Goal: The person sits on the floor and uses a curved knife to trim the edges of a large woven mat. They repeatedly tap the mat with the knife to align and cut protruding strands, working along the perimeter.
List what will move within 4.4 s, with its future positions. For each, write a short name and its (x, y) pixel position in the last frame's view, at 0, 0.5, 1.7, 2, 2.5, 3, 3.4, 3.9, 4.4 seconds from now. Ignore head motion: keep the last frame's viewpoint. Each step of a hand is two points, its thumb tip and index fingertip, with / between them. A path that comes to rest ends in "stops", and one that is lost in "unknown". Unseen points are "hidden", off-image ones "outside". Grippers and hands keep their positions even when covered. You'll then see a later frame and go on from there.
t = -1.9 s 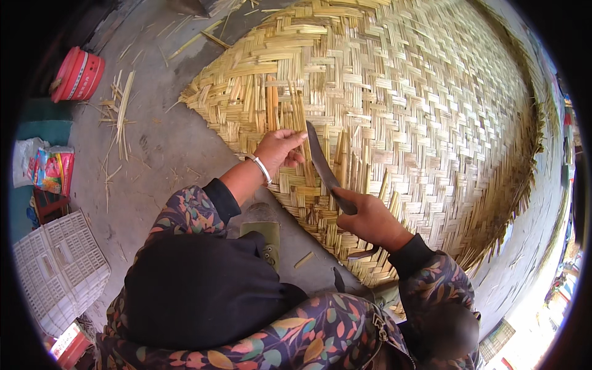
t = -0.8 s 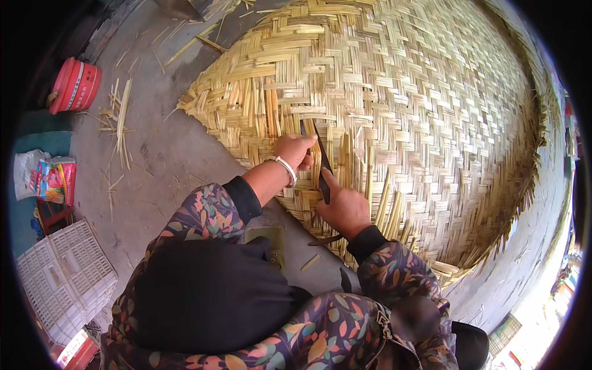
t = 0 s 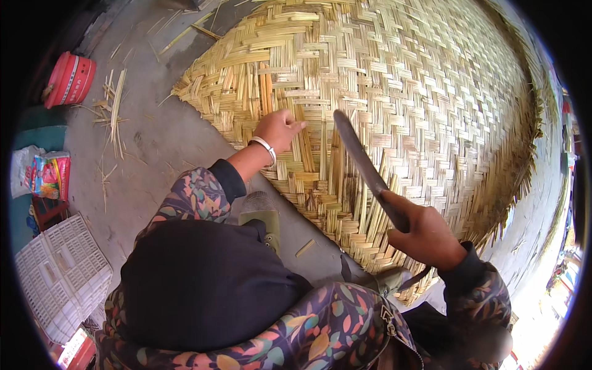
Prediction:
curved knife: (375, 180) (350, 191) (328, 174) (353, 205) (377, 200) (347, 199) (353, 196) (354, 195) (353, 200)
left hand: (307, 126)/(294, 130) (320, 152)/(314, 160) (319, 141)/(308, 156) (319, 152)/(297, 155) (338, 149)/(335, 150) (323, 153)/(319, 163) (320, 151)/(315, 161) (316, 146)/(309, 159) (318, 143)/(311, 157)
right hand: (394, 231)/(386, 191) (370, 240)/(362, 205) (328, 200)/(332, 167) (366, 253)/(363, 217) (398, 258)/(385, 217) (368, 248)/(356, 216) (369, 236)/(361, 208) (373, 233)/(362, 210) (364, 239)/(359, 211)

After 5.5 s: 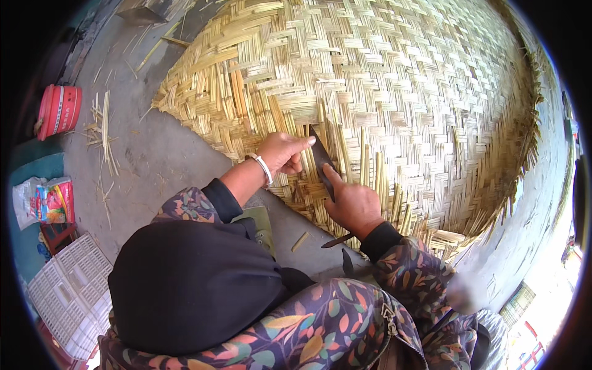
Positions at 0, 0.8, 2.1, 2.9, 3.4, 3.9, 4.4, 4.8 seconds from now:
curved knife: (326, 172) (375, 184) (349, 188) (342, 178) stops
left hand: (312, 140)/(299, 153) (329, 148)/(327, 147) (318, 146)/(315, 156) (318, 132)/(316, 143) (309, 135)/(317, 146) (318, 141)/(321, 148) (315, 152)/(305, 146) (305, 119)/(311, 105)
right hand: (332, 200)/(329, 166) (398, 243)/(386, 200) (363, 225)/(357, 191) (344, 202)/(342, 168) stops

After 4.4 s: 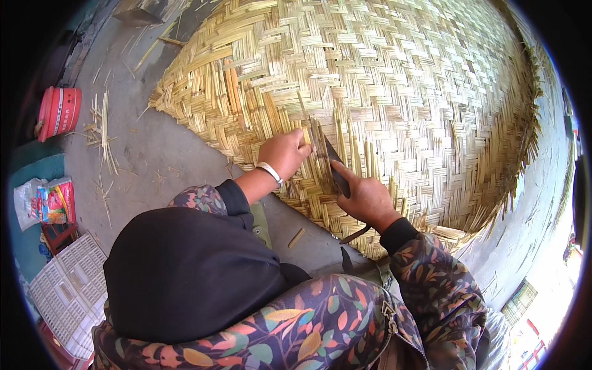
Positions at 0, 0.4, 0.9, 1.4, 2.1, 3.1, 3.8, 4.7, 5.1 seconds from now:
curved knife: (339, 174) (338, 173) (338, 172) (338, 175) (338, 175) (346, 186) (346, 186) (341, 173) (342, 175)
left hand: (310, 148)/(300, 142) (299, 115)/(305, 100) (297, 117)/(296, 118) (304, 117)/(301, 122) (274, 73)/(274, 75) (324, 155)/(318, 170) (322, 153)/(323, 169) (323, 165)/(310, 173) (330, 147)/(326, 152)
right hand: (342, 197)/(337, 162) (340, 196)/(337, 162) (341, 197)/(337, 162) (341, 196)/(336, 161) (341, 196)/(336, 161) (315, 140)/(322, 151) (312, 134)/(327, 149) (343, 189)/(350, 179) (344, 196)/(344, 169)

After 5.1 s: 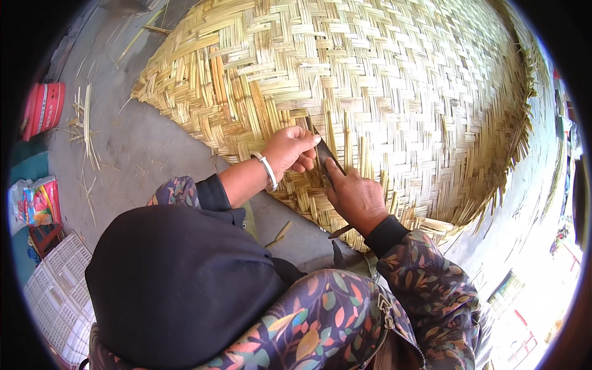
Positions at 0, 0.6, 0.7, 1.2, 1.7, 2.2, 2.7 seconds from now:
curved knife: (329, 166) (379, 202) (378, 196) (349, 200) (350, 190) (344, 187) (334, 173)
right hand: (332, 188)/(332, 160) (405, 262)/(401, 226) (404, 258)/(399, 219) (385, 258)/(375, 226) (375, 239)/(368, 211) (356, 226)/(355, 194) (336, 196)/(336, 167)

